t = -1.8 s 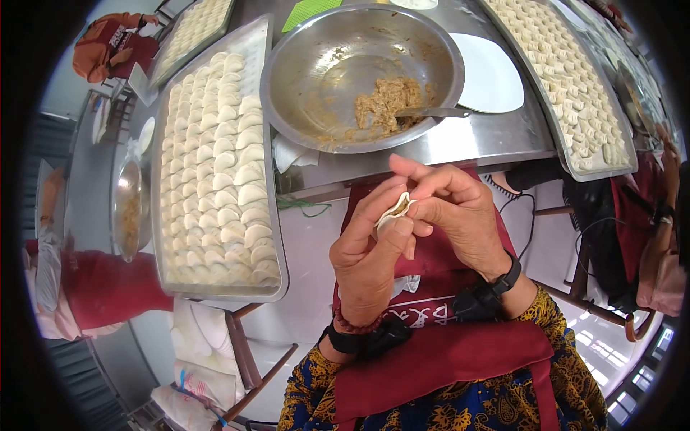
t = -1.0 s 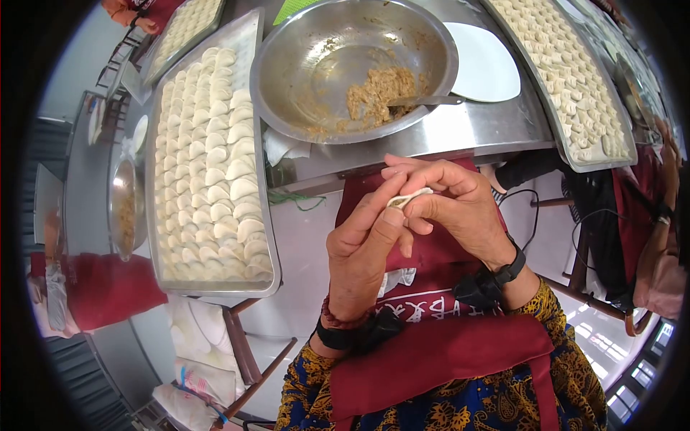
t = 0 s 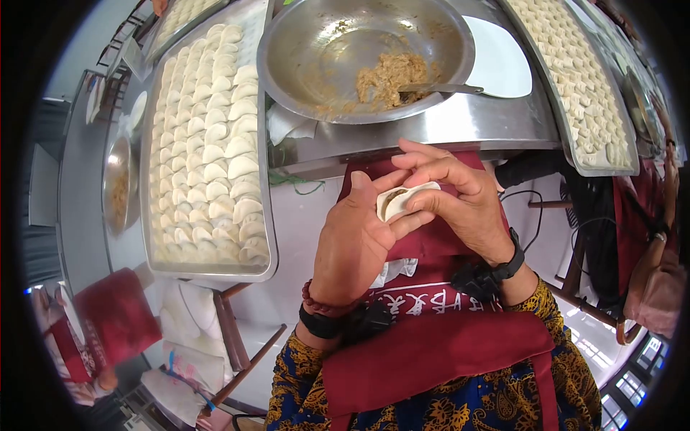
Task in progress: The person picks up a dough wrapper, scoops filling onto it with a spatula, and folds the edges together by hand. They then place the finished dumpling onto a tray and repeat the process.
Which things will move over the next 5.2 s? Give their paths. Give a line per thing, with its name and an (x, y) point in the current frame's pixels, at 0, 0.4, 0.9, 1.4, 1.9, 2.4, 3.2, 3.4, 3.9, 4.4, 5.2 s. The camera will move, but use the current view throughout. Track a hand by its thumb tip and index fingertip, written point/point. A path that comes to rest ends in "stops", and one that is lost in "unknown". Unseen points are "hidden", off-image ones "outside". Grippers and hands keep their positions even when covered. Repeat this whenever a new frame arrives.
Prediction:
filled dumpling: (401, 201) (396, 207) (391, 202) (388, 202) (396, 212) (398, 200) (410, 195) (407, 197) (408, 192) (411, 191) (393, 208)
left hand: (354, 169)/(407, 169) (355, 171)/(407, 177) (353, 169)/(414, 173) (356, 165)/(415, 164) (360, 164)/(420, 170) (363, 169)/(421, 171) (387, 177)/(417, 174) (382, 176)/(416, 173) (359, 168)/(413, 166) (362, 170)/(413, 165) (355, 171)/(418, 167)
right hand: (414, 198)/(411, 190) (409, 205)/(403, 195) (409, 196)/(406, 192) (407, 200)/(399, 189) (404, 219)/(391, 202) (413, 195)/(406, 190) (407, 197)/(402, 181) (409, 200)/(397, 183) (414, 192)/(399, 187) (407, 198)/(395, 185) (403, 205)/(391, 193)

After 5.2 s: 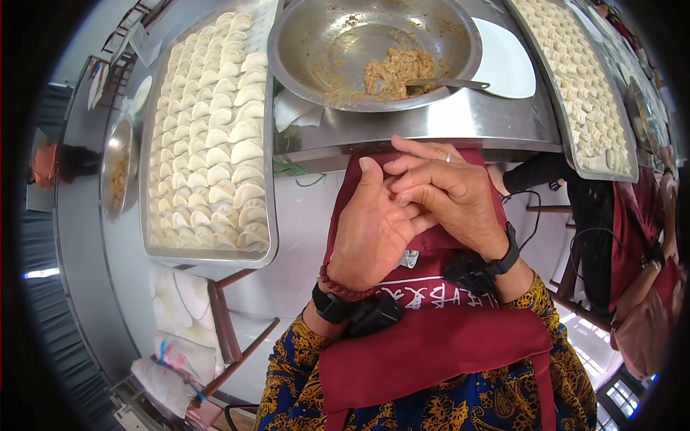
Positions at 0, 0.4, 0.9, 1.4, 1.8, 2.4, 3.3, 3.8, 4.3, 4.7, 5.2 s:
filled dumpling: (397, 197) (396, 195) (397, 197) (394, 189) (410, 177) (410, 182) (413, 183) (408, 180) (406, 180) stops
left hand: (361, 158)/(423, 158) (356, 157)/(422, 157) (359, 156)/(419, 160) (348, 156)/(411, 155) (345, 154)/(410, 152) (354, 160)/(408, 151) (356, 156)/(421, 142) (352, 159)/(397, 144) (359, 157)/(404, 140) (354, 157)/(399, 142) (352, 162)/(400, 144)
right hand: (407, 195)/(396, 182) (411, 192)/(398, 181) (413, 185)/(403, 179) (410, 183)/(400, 174) (411, 178)/(400, 156) (430, 174)/(414, 163) (424, 186)/(419, 175) (411, 195)/(415, 153) (410, 186)/(411, 172) (412, 193)/(415, 169) (416, 181)/(411, 170)

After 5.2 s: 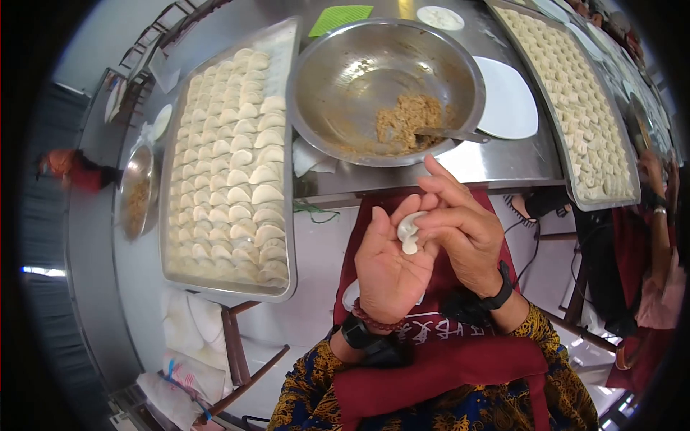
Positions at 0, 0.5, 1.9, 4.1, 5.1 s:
filled dumpling: (410, 230) (406, 232) (299, 113) hidden (273, 91)
left hand: (366, 212)/(408, 199) (369, 208)/(415, 189) (369, 214)/(409, 213) (384, 263)/(397, 228) (425, 210)/(448, 211)
right hand: (422, 231)/(418, 222) (421, 228)/(417, 220) (286, 86)/(285, 93) (291, 320)/(274, 296) (450, 203)/(439, 205)

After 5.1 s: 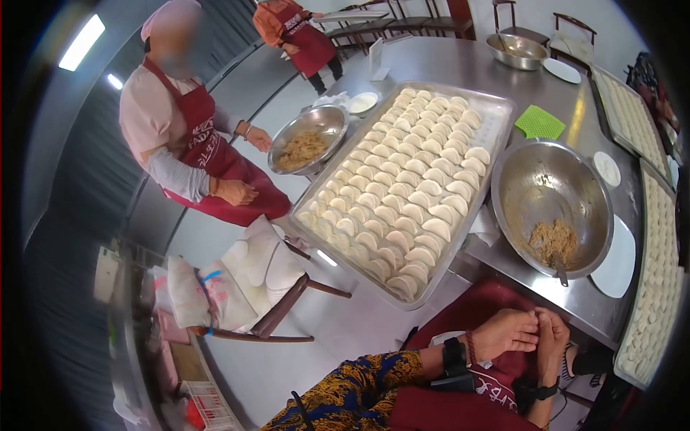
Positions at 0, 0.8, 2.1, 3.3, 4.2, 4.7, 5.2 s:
left hand: (529, 309)/(538, 320) (552, 336)/(559, 346) (555, 333)/(560, 345) (550, 327)/(556, 336) (544, 325)/(552, 331) (548, 324)/(556, 333) (554, 350)/(559, 364)
right hand: (544, 315)/(536, 313) (510, 298)/(497, 299) (510, 301)/(497, 300) (510, 300)/(498, 299) (513, 300)/(500, 300) (511, 299)/(498, 298) (530, 308)/(514, 302)

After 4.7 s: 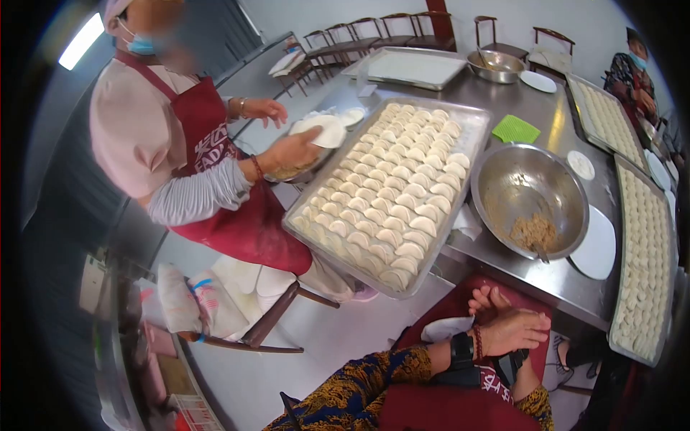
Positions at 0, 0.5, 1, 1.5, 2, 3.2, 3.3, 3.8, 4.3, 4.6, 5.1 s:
round dough wrapper: hidden hidden hidden hidden hidden hidden hidden (607, 238) (598, 235) (590, 246) (592, 268)
left hand: (536, 307)/(545, 316) (546, 327)/(553, 341) (546, 328)/(552, 341) (542, 324)/(553, 334) (543, 324)/(551, 336) (545, 304)/(560, 317) (541, 304)/(556, 318) (533, 302)/(544, 314) stops
right hand: (497, 289)/(485, 288) (517, 294)/(501, 290) (514, 299)/(494, 297) (502, 294)/(487, 293) (508, 297)/(494, 295) (541, 298)/(531, 299) (555, 298)/(544, 301) (604, 256)/(608, 248) (588, 237)/(600, 229) (582, 253)/(595, 239) (577, 285)/(599, 266)

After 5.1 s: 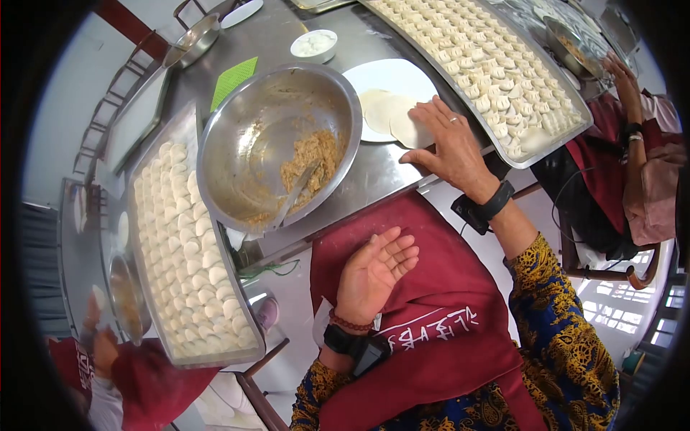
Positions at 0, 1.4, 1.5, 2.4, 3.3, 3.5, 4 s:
round dough wrapper: (409, 125) (389, 240) (390, 242) (333, 272) (295, 269) (294, 261) (295, 251)
metal spatula: (293, 196) (293, 196) (293, 196) (293, 196) (307, 153) (321, 142) (319, 133)
right hand: (410, 155)/(415, 114) (403, 251)/(406, 241) (406, 251)/(405, 234) (351, 237)/(348, 217) (284, 157)/(291, 148) (299, 142)/(305, 134) (309, 133)/(306, 125)

